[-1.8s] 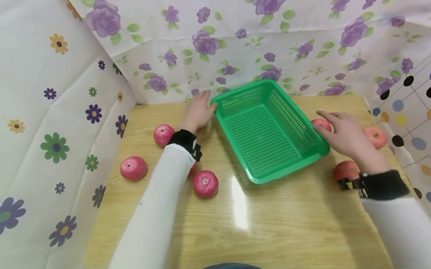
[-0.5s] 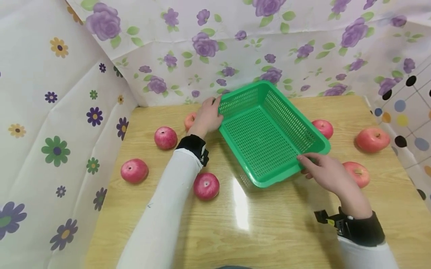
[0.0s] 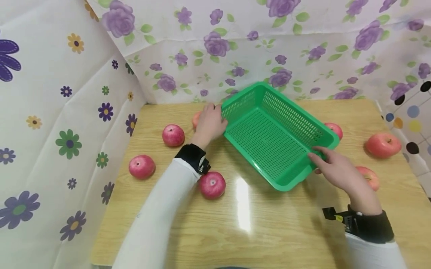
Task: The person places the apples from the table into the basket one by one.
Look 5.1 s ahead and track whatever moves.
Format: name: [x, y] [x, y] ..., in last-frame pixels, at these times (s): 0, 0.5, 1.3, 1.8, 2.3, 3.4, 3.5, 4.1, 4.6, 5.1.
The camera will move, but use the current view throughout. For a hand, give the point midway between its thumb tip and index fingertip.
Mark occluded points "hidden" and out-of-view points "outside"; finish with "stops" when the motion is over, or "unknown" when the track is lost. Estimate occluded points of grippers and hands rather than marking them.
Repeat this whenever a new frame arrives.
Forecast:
green plastic basket: [273, 137] [271, 140] [266, 143] stops
left hand: [220, 113] [213, 122] [208, 135] [212, 145] [213, 148] [208, 175] [210, 181] [216, 185] [217, 184] [214, 184]
right hand: [305, 149] [320, 141] [311, 155] [320, 148] [319, 143] stops

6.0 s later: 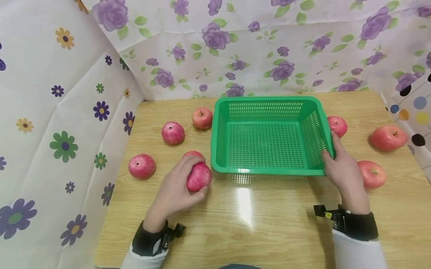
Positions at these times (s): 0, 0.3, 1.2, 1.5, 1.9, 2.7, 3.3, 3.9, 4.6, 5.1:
dark pink apple: [199, 177] [202, 171] [256, 142] [260, 143] [251, 146] [244, 153] [241, 154] [241, 156] stops
left hand: [203, 173] [208, 166] [261, 143] [265, 145] [255, 149] [248, 156] [245, 158] [248, 158] [248, 153] [247, 142]

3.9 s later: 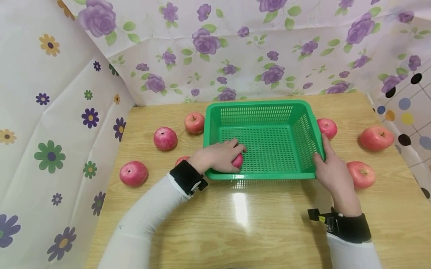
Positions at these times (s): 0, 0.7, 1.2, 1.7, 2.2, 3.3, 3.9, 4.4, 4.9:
small red apple: [182, 161] [182, 161] [182, 161] [182, 161] [182, 161] [191, 166] [190, 166] [189, 165] [187, 157]
left hand: [241, 161] [241, 157] [240, 146] [196, 149] [195, 161] [195, 169] [193, 168] [192, 165] [190, 157]

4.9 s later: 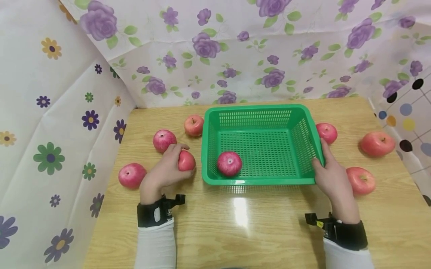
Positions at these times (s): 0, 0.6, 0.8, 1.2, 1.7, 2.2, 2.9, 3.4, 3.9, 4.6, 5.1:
small red apple: [185, 161] [198, 141] [211, 138] [225, 134] [228, 136] stops
left hand: [189, 159] [201, 139] [214, 138] [227, 136] [230, 137] [231, 137] [231, 138] [232, 137] [235, 131] [197, 131] [204, 154]

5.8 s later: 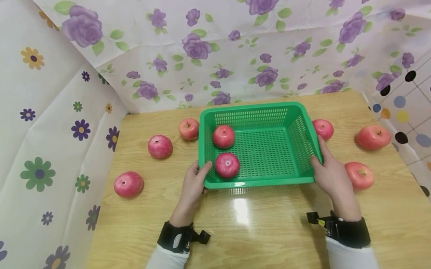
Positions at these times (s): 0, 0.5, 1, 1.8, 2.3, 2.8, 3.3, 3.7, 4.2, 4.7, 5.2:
red-orange apple: [360, 176] [360, 176] [360, 176] [360, 176] [353, 178] [354, 180] [355, 179] [354, 157] [288, 152] [256, 147] [252, 149]
right hand: [310, 143] [311, 142] [337, 143] [333, 169] [334, 174] [334, 176] [335, 169] [337, 146] [273, 145] [247, 145] [243, 146]

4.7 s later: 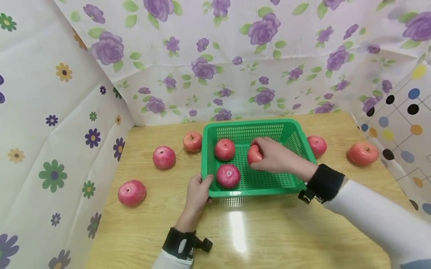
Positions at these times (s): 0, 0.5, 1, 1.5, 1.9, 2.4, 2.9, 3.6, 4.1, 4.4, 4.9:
red-orange apple: [257, 155] [252, 158] [247, 158] [245, 158] stops
right hand: [248, 154] [244, 157] [240, 153] [235, 155] [234, 152] [233, 152] [233, 153] [247, 146] [308, 125] [335, 131] [346, 141]

